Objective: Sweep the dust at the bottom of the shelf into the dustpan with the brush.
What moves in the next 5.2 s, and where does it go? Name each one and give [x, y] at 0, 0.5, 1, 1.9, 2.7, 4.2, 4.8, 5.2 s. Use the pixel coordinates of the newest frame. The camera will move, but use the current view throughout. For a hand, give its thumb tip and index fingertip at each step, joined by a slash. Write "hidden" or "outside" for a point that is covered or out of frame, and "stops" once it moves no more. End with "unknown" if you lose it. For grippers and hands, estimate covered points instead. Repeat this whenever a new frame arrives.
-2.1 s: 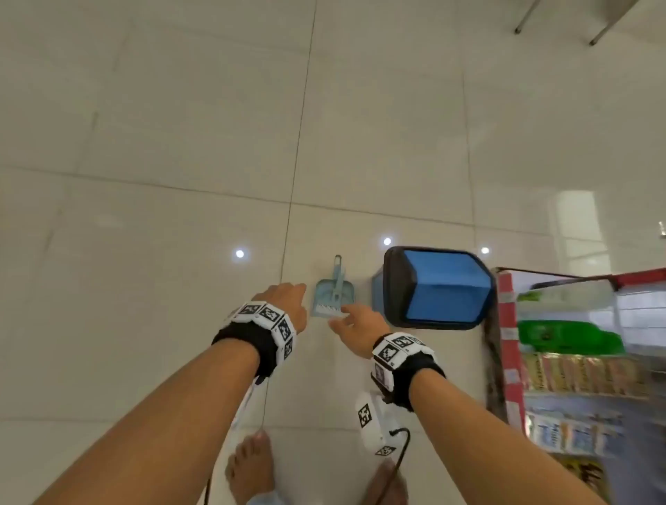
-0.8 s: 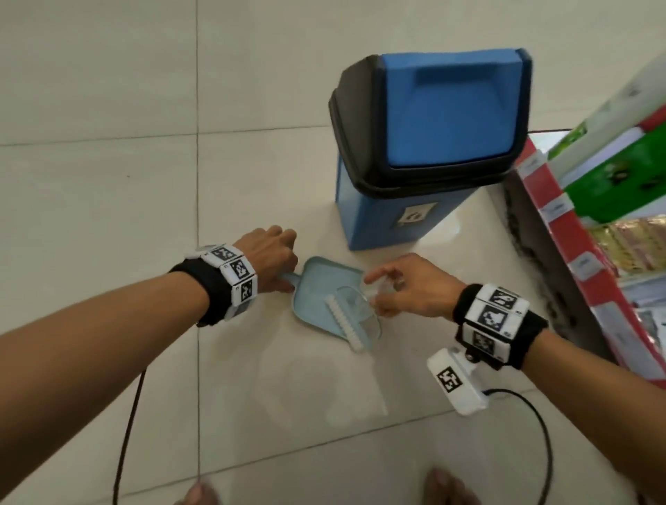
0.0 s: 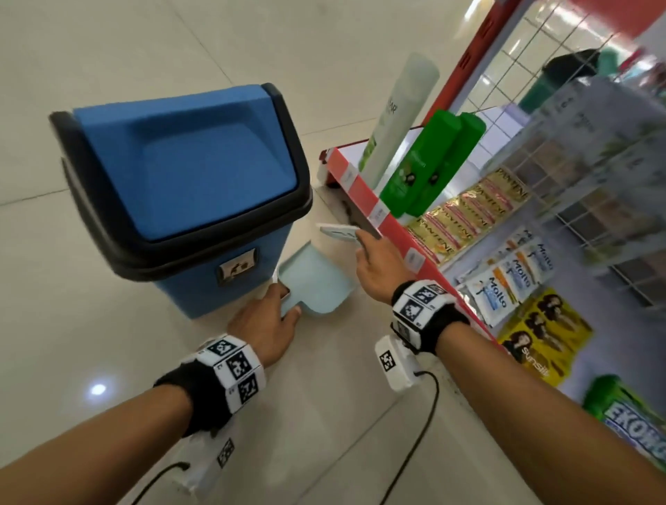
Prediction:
light blue dustpan: [312, 281] [306, 270] [312, 279] [318, 289] [315, 291] [314, 288] [321, 292] [322, 293]
small light blue hand brush: [342, 232] [329, 193] [358, 254] [357, 208] [361, 261] [335, 205] [323, 200] [381, 263]
left hand: [299, 306]/[289, 292] [296, 288]/[291, 280] [294, 296]/[289, 292] [302, 307]/[295, 295] [298, 309]/[291, 296] [295, 305]/[294, 304] [301, 307]/[301, 309] [303, 310]/[299, 313]
right hand: [359, 249]/[352, 236] [334, 201]/[331, 202] [374, 256]/[374, 267] [374, 224]/[366, 203] [372, 261]/[375, 269] [349, 219]/[344, 216] [339, 205]/[338, 210] [387, 282]/[388, 289]

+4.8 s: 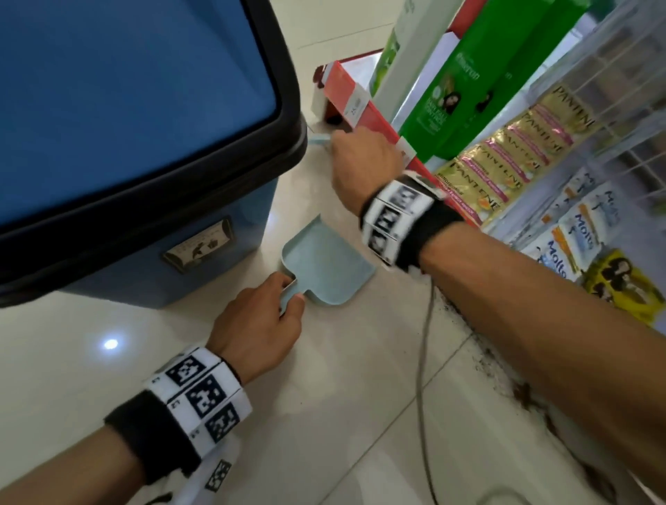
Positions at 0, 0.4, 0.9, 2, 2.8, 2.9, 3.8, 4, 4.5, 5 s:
light blue dustpan: [324, 264] [324, 265] [330, 277] [345, 341] [330, 346] [324, 349] [326, 370] [348, 355] [360, 341] [362, 340]
small light blue hand brush: [322, 140] [398, 222] [344, 178] [378, 224] [363, 236] [364, 258] [453, 341] [451, 309] [428, 252] [414, 252]
left hand: [299, 290]/[299, 289] [302, 292]/[298, 294] [313, 301]/[307, 291] [325, 376]/[317, 386] [308, 378]/[301, 387] [302, 384]/[293, 393] [302, 403]/[285, 417] [323, 385]/[308, 399] [339, 367]/[326, 378] [339, 365]/[326, 376]
right hand: [345, 146]/[342, 154] [408, 249]/[410, 256] [378, 192]/[368, 188] [412, 239]/[396, 227] [401, 250]/[378, 235] [396, 261]/[375, 247] [493, 350]/[464, 334] [488, 327]/[466, 314] [438, 285]/[440, 293] [439, 268]/[434, 266]

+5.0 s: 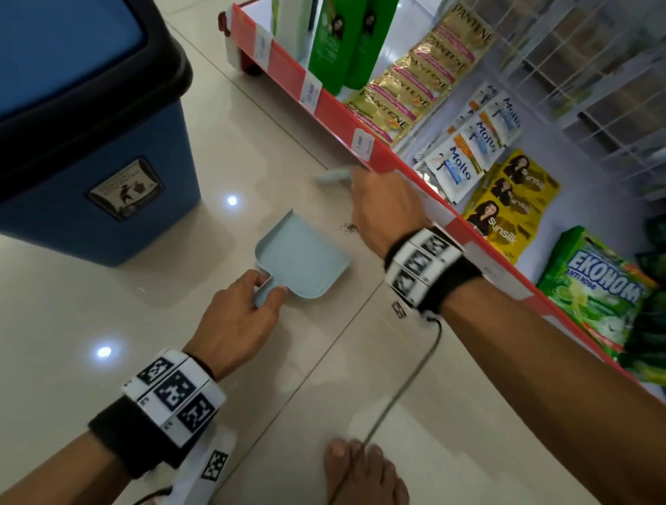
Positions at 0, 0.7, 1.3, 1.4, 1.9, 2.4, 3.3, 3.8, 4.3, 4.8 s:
light blue dustpan: [300, 258] [300, 265] [291, 263] [298, 262] [293, 262] [305, 270] [279, 311] [315, 331] [304, 361] [288, 376]
small light blue hand brush: [336, 177] [324, 171] [380, 228] [351, 197] [438, 265] [394, 221] [439, 287] [331, 235] [355, 260] [381, 297]
left hand: [281, 281]/[275, 294] [283, 287]/[272, 305] [273, 288]/[265, 303] [278, 285]/[270, 300] [275, 287]/[265, 302] [286, 294]/[275, 310] [256, 339]/[247, 354] [291, 362]/[285, 376] [283, 406]/[279, 419] [271, 422]/[263, 439]
right hand: [359, 186]/[356, 187] [354, 181]/[347, 179] [415, 241]/[400, 226] [383, 216]/[371, 197] [462, 291]/[459, 291] [413, 245]/[415, 248] [474, 294]/[463, 295] [365, 243]/[348, 230] [391, 266]/[373, 253] [423, 306]/[402, 297]

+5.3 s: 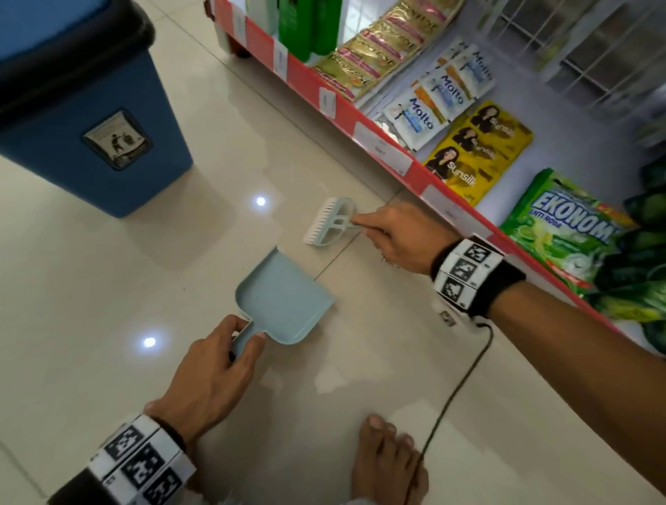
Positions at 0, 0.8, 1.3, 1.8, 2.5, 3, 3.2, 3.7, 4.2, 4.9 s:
light blue dustpan: [282, 299] [353, 262] [365, 259] [377, 264] [398, 287] [413, 294] [412, 296] [418, 304] [435, 321] [491, 340]
small light blue hand brush: [332, 222] [416, 210] [438, 232] [465, 255] [463, 279] [471, 291] [525, 304] [554, 327] [528, 323] [557, 342]
left hand: [261, 332]/[254, 343] [332, 282]/[321, 291] [343, 278]/[332, 288] [353, 282]/[341, 294] [373, 303]/[362, 310] [388, 311]/[376, 316] [387, 312]/[376, 317] [392, 320]/[383, 323] [409, 337]/[399, 339] [463, 352]/[449, 350]
right hand: [366, 228]/[350, 220] [437, 233]/[432, 235] [450, 249]/[452, 246] [479, 271]/[473, 265] [471, 304]/[473, 288] [481, 321]/[479, 307] [532, 317]/[530, 306] [558, 335]/[558, 327] [537, 353]/[539, 339] [560, 377]/[563, 358]

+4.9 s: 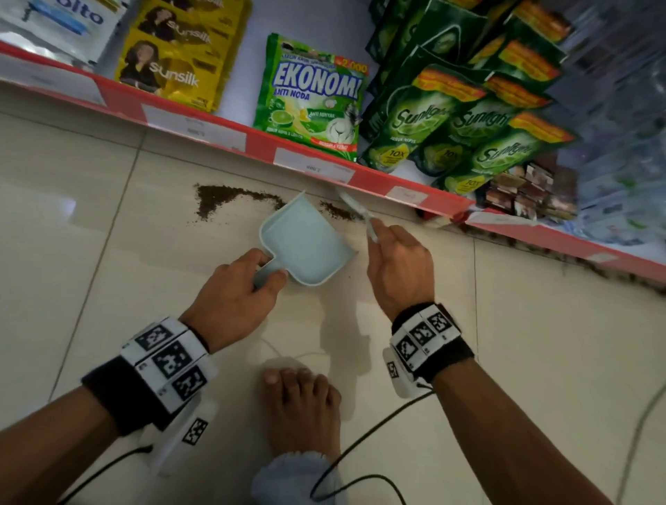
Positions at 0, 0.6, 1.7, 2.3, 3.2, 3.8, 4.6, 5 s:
light blue dustpan: [305, 243] [295, 244] [277, 248] [260, 249] [259, 250] [237, 250] [208, 246] [181, 243]
small light blue hand brush: [360, 211] [356, 210] [328, 221] [329, 226] [385, 218] [359, 207] [346, 201] [302, 194]
left hand: [284, 268]/[275, 273] [277, 270]/[268, 274] [259, 275]/[249, 282] [241, 277]/[233, 285] [238, 278]/[230, 286] [217, 279]/[213, 287] [188, 278]/[183, 289] [160, 278]/[156, 291]
right hand: [373, 240]/[371, 222] [377, 238]/[373, 218] [346, 240]/[341, 231] [347, 244]/[340, 229] [387, 225]/[387, 218] [365, 217]/[364, 212] [349, 213]/[346, 197] [313, 212]/[310, 199]

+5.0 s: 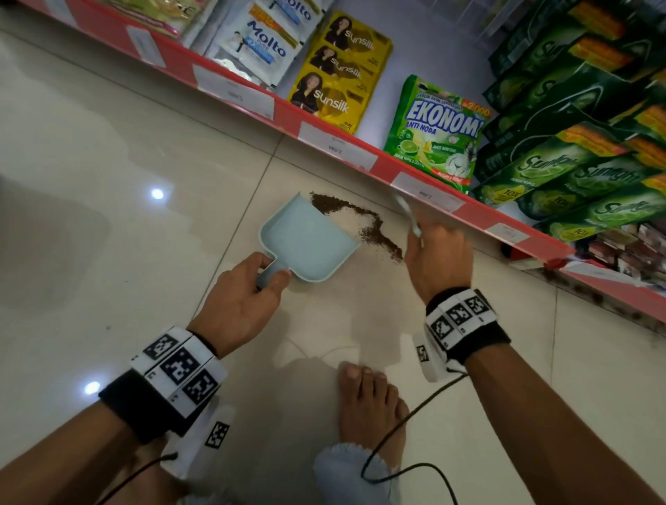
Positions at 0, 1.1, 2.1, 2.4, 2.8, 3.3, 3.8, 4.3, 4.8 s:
light blue dustpan: [307, 241] [237, 243] [215, 246] [221, 255] [218, 262] [218, 276] [263, 249] [288, 249] [325, 250]
small light blue hand brush: [409, 216] [179, 119] [315, 199] [216, 160] [331, 222] [266, 218] [318, 184] [373, 235] [404, 249]
left hand: [286, 267]/[278, 278] [223, 273]/[212, 291] [198, 277]/[193, 293] [203, 288]/[199, 305] [199, 294]/[197, 309] [196, 309]/[193, 324] [242, 279]/[234, 296] [267, 275]/[259, 289] [298, 271]/[291, 282]
right hand: [417, 234]/[415, 222] [213, 127]/[201, 124] [338, 198]/[313, 189] [252, 160]/[222, 152] [374, 230]/[339, 221] [307, 220]/[279, 219] [353, 200]/[329, 179] [403, 247]/[382, 226] [411, 266]/[404, 254]

